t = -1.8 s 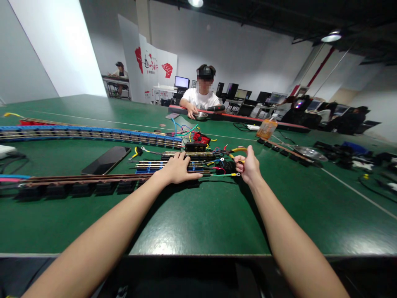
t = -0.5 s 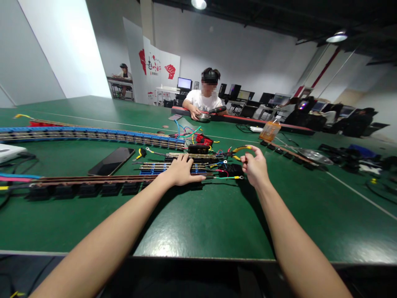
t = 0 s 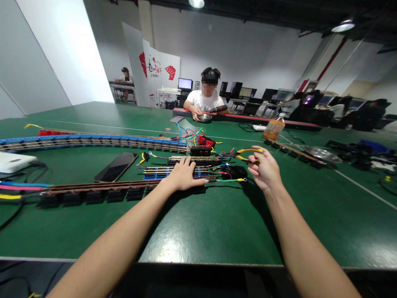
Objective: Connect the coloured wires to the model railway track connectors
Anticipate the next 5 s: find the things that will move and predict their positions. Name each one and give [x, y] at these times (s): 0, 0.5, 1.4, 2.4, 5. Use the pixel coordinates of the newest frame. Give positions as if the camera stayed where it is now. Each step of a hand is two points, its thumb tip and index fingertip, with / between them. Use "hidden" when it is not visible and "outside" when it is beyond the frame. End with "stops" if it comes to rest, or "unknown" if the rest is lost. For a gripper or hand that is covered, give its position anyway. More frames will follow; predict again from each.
yellow-handled pliers: [244, 155] [224, 158] [180, 153] [176, 152] [164, 163]
left hand: [208, 182]/[196, 167] [208, 183]/[198, 164] [200, 183]/[202, 176] [202, 182]/[204, 172] [114, 181]/[118, 170]
right hand: [252, 154]/[254, 148] [233, 152]/[232, 148] [187, 148]/[187, 148] [181, 148]/[182, 149] [160, 185]/[165, 161]

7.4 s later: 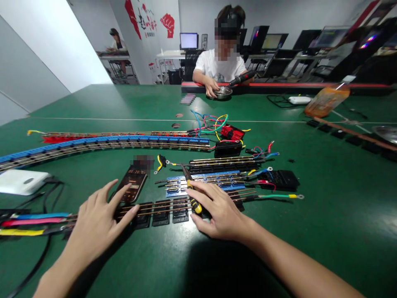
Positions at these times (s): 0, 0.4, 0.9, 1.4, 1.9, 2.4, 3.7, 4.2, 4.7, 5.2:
left hand: [133, 205]/[132, 183] [132, 204]/[129, 177] [131, 194]/[127, 170] [140, 181]/[136, 163] [137, 187]/[135, 165] [138, 189]/[138, 164] [137, 190]/[139, 164] [138, 191]/[140, 165] [135, 192]/[138, 167] [136, 193]/[139, 166]

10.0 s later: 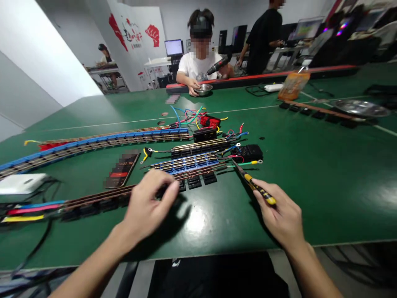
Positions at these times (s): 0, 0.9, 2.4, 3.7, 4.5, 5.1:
yellow-handled pliers: [252, 183] [242, 185] [278, 176] [250, 139] stops
right hand: [255, 194]/[252, 182] [237, 206]/[229, 193] [274, 176]/[288, 154] [256, 146]/[260, 130] [259, 138]/[260, 127] [255, 139]/[256, 128]

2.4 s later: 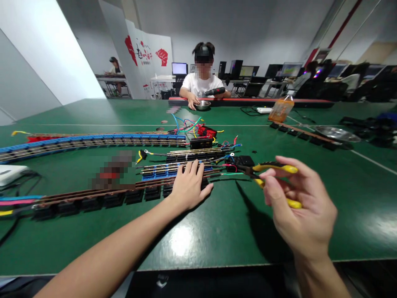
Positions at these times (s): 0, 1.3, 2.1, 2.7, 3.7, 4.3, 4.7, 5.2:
yellow-handled pliers: [268, 177] [244, 148] [245, 146] [243, 147] [240, 150] [232, 152] [233, 154] [243, 149]
left hand: [213, 183]/[204, 164] [204, 177]/[193, 160] [216, 163]/[205, 151] stops
right hand: [264, 177]/[276, 157] [248, 154]/[253, 139] [252, 148]/[252, 137] [248, 149]/[250, 139] [239, 155]/[239, 150] [226, 168]/[223, 165] [232, 159]/[226, 154] [257, 142]/[253, 148]

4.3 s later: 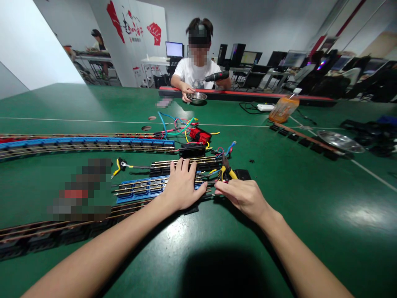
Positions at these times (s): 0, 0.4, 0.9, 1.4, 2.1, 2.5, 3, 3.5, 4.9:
yellow-handled pliers: [226, 171] [228, 176] [241, 169] [240, 169] [253, 164] [243, 157] [230, 168] [226, 170] [240, 159]
left hand: [205, 182]/[196, 164] [205, 181]/[196, 164] [205, 181]/[196, 164] [205, 181]/[196, 164] [205, 181]/[196, 164] [205, 181]/[196, 164] [205, 181]/[196, 164] [207, 182]/[197, 164] [112, 170]/[80, 154]
right hand: [219, 192]/[215, 187] [226, 183]/[220, 175] [258, 165]/[253, 170] [259, 165]/[255, 170] [264, 169]/[260, 164] [250, 147]/[243, 146] [224, 167]/[219, 167] [220, 174]/[216, 173] [240, 155]/[233, 154]

